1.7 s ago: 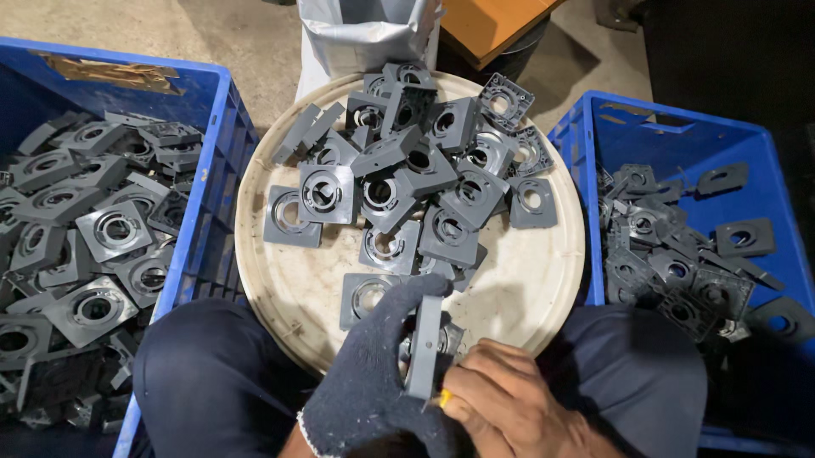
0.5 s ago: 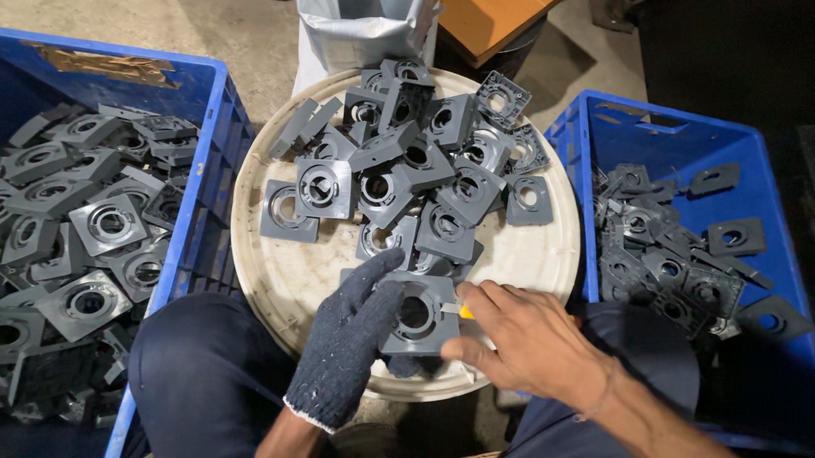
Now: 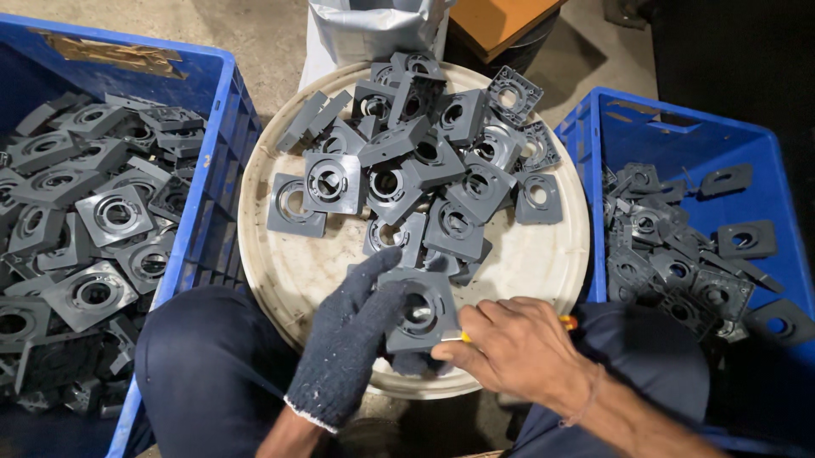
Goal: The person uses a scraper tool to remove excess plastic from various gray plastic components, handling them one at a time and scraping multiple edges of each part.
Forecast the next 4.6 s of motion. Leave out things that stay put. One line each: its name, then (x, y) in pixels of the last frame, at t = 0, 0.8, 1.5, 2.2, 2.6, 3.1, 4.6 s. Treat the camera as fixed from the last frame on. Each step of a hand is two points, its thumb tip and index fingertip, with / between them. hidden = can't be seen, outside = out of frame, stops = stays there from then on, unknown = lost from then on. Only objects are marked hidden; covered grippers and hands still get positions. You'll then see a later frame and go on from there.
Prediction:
yellow-handled scraper knife: (469, 336) (491, 295) (481, 304) (455, 339) (492, 324) (490, 377) (451, 370)
gray square plastic part: hidden (456, 303) (424, 313) (434, 318) (449, 302) (425, 327) (427, 329)
left hand: (393, 287)/(391, 254) (426, 309)/(391, 254) (468, 366)/(423, 255) (458, 366)/(429, 269) (463, 360)/(416, 251) (450, 396)/(420, 273) (473, 405)/(443, 271)
right hand: (439, 357)/(477, 330) (469, 309)/(478, 275) (470, 321)/(470, 286) (425, 354)/(466, 338) (452, 332)/(458, 329) (454, 388)/(458, 339) (476, 367)/(459, 346)

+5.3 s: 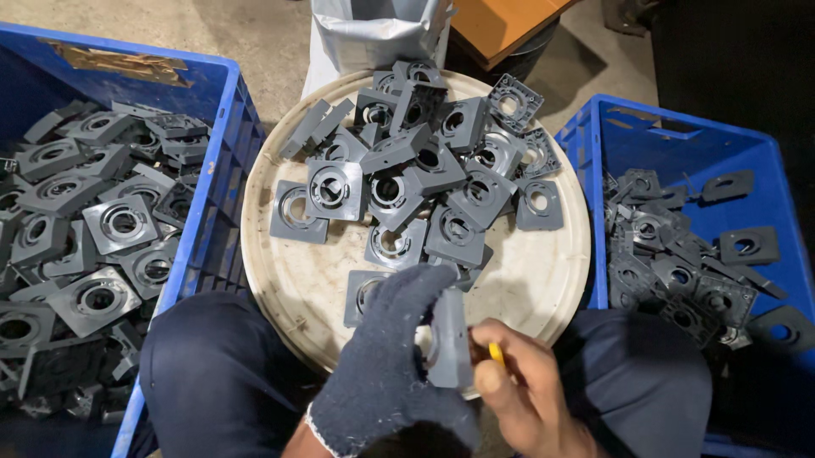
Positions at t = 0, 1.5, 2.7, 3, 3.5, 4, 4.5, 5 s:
yellow-handled scraper knife: (495, 355) (490, 293) (503, 295) (475, 305) (465, 342) (457, 344) (470, 321) (467, 384)
gray square plastic part: (446, 338) (246, 234) hidden hidden hidden hidden hidden hidden
gray square plastic part: (371, 298) (371, 298) (423, 299) (437, 317) (440, 324) (435, 321) (445, 337) (432, 337)
left hand: (479, 415)/(448, 274) (288, 272)/(291, 230) (457, 355)/(424, 257) (460, 368)/(431, 270) (473, 385)/(437, 269) (474, 401)/(434, 269) (476, 421)/(446, 279) (424, 318)/(421, 276)
right hand: (478, 374)/(463, 361) (456, 307)/(473, 299) (475, 310)/(485, 271) (449, 355)/(471, 283) (443, 369)/(470, 333) (473, 351)/(462, 334) (480, 329)/(465, 319) (435, 375)/(450, 338)

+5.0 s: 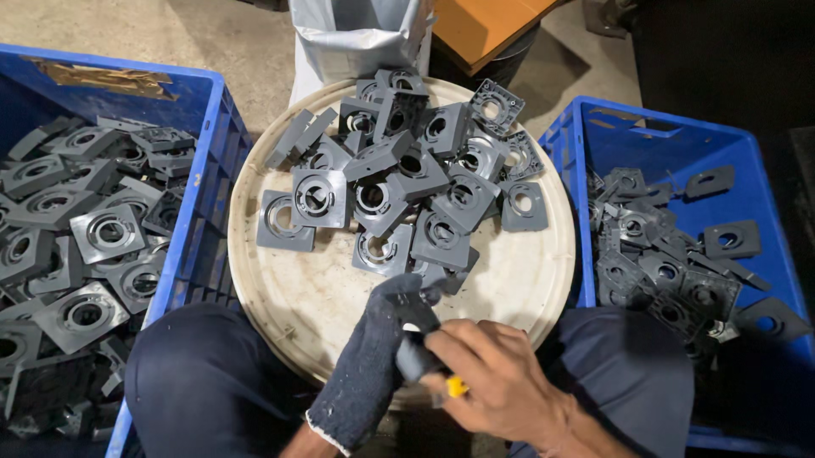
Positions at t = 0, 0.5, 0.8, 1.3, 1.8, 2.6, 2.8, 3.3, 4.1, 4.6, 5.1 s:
yellow-handled scraper knife: (456, 387) (478, 305) (470, 322) (453, 354) (476, 296) (456, 328) (474, 300) (449, 264) (485, 299) (445, 334) (454, 342)
gray square plastic part: (420, 341) (421, 321) (435, 336) (429, 333) (452, 358) (408, 303) (355, 263) (93, 140) stops
gray square plastic part: hidden hidden hidden hidden hidden hidden hidden hidden (402, 322) (420, 341) (427, 350)
gray square plastic part: (441, 237) (441, 237) (441, 237) (441, 237) (441, 237) (441, 237) (441, 237) (440, 241) (463, 251) stops
left hand: (413, 322)/(409, 280) (467, 379)/(418, 271) (470, 391)/(432, 283) (463, 380)/(422, 279) (426, 326)/(442, 296) (390, 313)/(380, 270) (343, 282)/(325, 237) (370, 287)/(365, 250) (438, 388)/(414, 271) (458, 401)/(434, 288) (459, 394)/(439, 296)
right hand: (424, 379)/(439, 341) (467, 324)/(461, 294) (456, 354)/(462, 313) (422, 374)/(463, 351) (453, 306)/(460, 293) (426, 349)/(465, 322) (447, 308)/(475, 301) (438, 274)/(438, 237) (473, 315)/(474, 272) (464, 339)/(453, 321) (461, 348)/(459, 332)

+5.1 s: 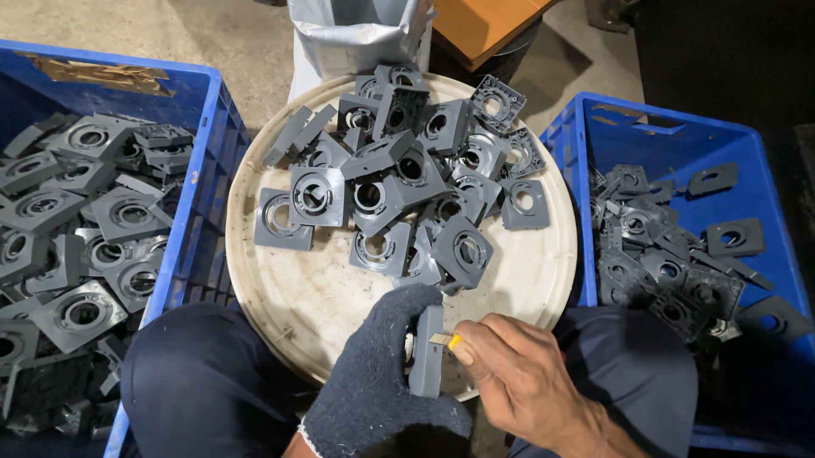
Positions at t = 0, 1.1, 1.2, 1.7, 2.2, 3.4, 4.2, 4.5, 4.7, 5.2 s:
yellow-handled scraper knife: (455, 342) (437, 395) (449, 387) (500, 348) (466, 315) (488, 313) (456, 313) (490, 293) (474, 265) (503, 302)
gray square plastic part: (427, 350) (423, 348) (424, 340) (440, 329) (421, 330) (457, 373) (412, 312) (331, 253) (101, 178) hidden
gray square plastic part: (463, 251) (463, 251) (463, 251) (463, 251) (463, 251) (463, 251) (463, 251) (463, 251) (460, 247) (427, 325)
left hand: (459, 395)/(439, 295) (450, 368)/(440, 298) (441, 359)/(434, 295) (448, 365)/(407, 269) (458, 389)/(421, 275) (433, 343)/(451, 296) (394, 307)/(378, 266) (325, 286)/(311, 245) (277, 271)/(251, 224) (453, 365)/(434, 271)
right hand: (461, 348)/(459, 332) (449, 394)/(436, 376) (454, 398)/(443, 375) (449, 354)/(445, 337) (465, 333)/(459, 305) (460, 323)/(461, 315) (427, 358)/(470, 316) (453, 302)/(480, 299) (456, 274)/(468, 241) (470, 312)/(458, 281)

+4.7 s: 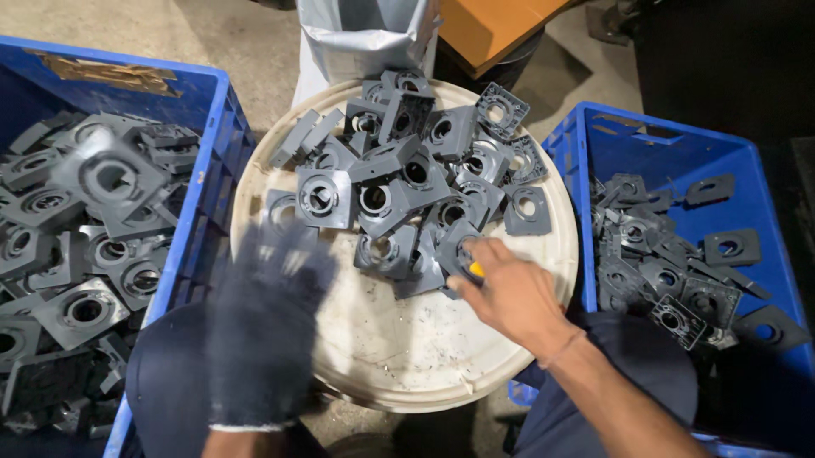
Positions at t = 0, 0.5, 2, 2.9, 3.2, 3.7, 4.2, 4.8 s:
yellow-handled scraper knife: (476, 270) (505, 307) (446, 345) (434, 376) (477, 379) (504, 353) (467, 322) (452, 332)
gray square plastic part: (112, 176) hidden (158, 120) stops
gray square plastic part: (463, 251) (431, 328) (425, 330) (422, 339) (415, 335) (447, 345) (423, 326) (435, 340)
left hand: (283, 271)/(257, 224) (455, 368)/(436, 275) (461, 416)/(429, 274) (463, 397)/(444, 297) (434, 343)/(429, 285) (457, 369)/(427, 270) (460, 371)/(421, 271) (454, 381)/(431, 292)
right hand: (457, 278)/(470, 246) (473, 316)/(460, 285) (471, 357)/(452, 334) (452, 372)/(440, 355) (448, 404)/(442, 359) (455, 339)/(445, 327) (470, 341)/(468, 317) (420, 382)/(458, 328)

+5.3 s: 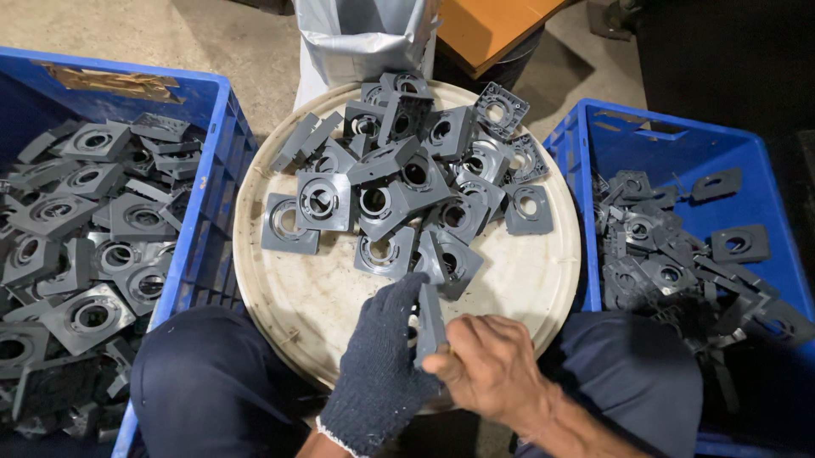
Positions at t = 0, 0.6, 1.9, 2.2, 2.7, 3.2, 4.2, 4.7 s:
yellow-handled scraper knife: (448, 347) (451, 338) (447, 341) (475, 338) (484, 283) (459, 309) (506, 299) (470, 417)
gray square plastic part: (429, 326) (433, 331) (428, 320) (438, 323) (431, 322) (422, 305) hidden hidden
gray square plastic part: (450, 262) (450, 262) (450, 262) (450, 262) (450, 262) (450, 262) (454, 277) (408, 310)
gray square plastic part: (383, 251) (383, 251) (383, 251) (383, 251) (383, 251) (383, 251) (422, 279) (385, 246)
left hand: (449, 356)/(422, 278) (449, 372)/(422, 286) (438, 359)/(417, 275) (456, 355)/(416, 268) (414, 306)/(413, 276) (398, 308)/(387, 270) (437, 315)/(404, 275) (436, 337)/(371, 241)
right hand: (426, 363)/(460, 348) (424, 362)/(460, 336) (420, 352)/(454, 349) (435, 348)/(466, 342) (463, 301)/(471, 275) (422, 354)/(471, 312) (452, 313)/(460, 292) (429, 385)/(439, 373)

